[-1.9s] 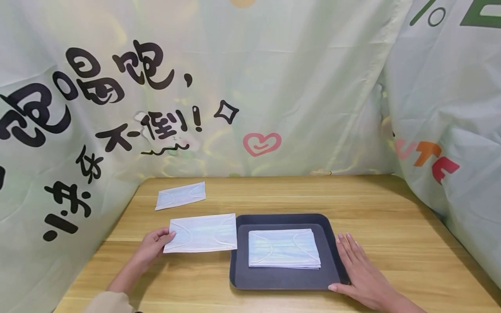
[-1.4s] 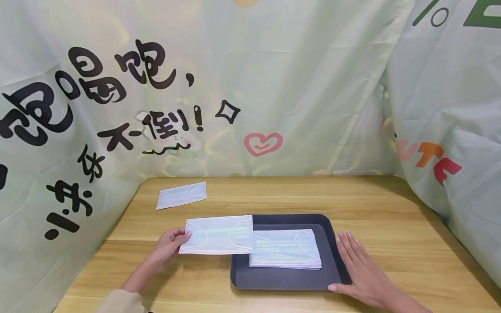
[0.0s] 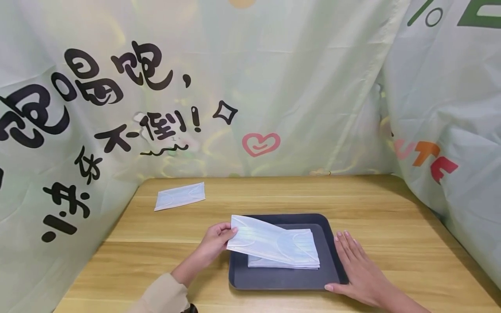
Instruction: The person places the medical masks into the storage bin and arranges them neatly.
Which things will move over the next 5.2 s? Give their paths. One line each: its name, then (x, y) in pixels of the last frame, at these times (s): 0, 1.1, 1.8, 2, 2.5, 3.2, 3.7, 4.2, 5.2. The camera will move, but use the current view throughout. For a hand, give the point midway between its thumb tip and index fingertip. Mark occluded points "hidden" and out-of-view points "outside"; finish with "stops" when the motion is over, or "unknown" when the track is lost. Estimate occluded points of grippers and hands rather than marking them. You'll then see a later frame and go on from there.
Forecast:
light blue medical mask: (262, 242) (284, 242) (282, 245) stops
left hand: (242, 232) (262, 236) (257, 243) (254, 241) (255, 240) (232, 227) (212, 218) (199, 208) unknown

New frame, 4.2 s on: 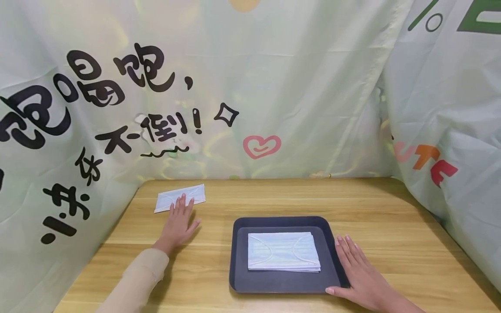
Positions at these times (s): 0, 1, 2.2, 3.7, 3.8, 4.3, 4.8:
light blue medical mask: (180, 197) hidden (181, 206) (183, 220) stops

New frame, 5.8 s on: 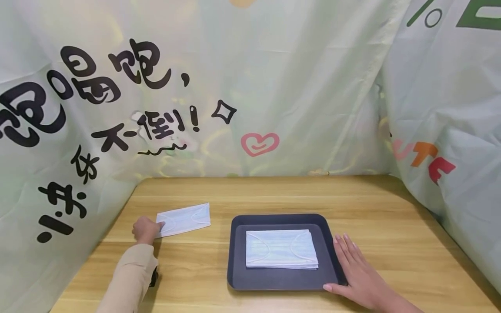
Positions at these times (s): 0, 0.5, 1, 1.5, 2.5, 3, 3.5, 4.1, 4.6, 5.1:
light blue medical mask: (183, 220) (183, 220) (183, 220) (183, 220) (186, 218) (188, 213) (192, 210) (203, 211) (223, 220) (243, 229)
left hand: (158, 227) (160, 227) (160, 227) (161, 228) (162, 227) (164, 218) (169, 216) (181, 219) (199, 227) (219, 233)

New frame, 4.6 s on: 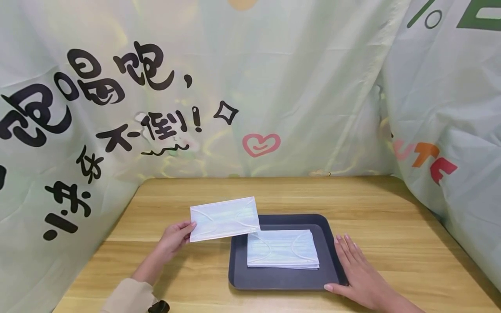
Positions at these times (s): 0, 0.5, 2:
light blue medical mask: (225, 219) (244, 229) hidden
left hand: (201, 226) (221, 233) unknown

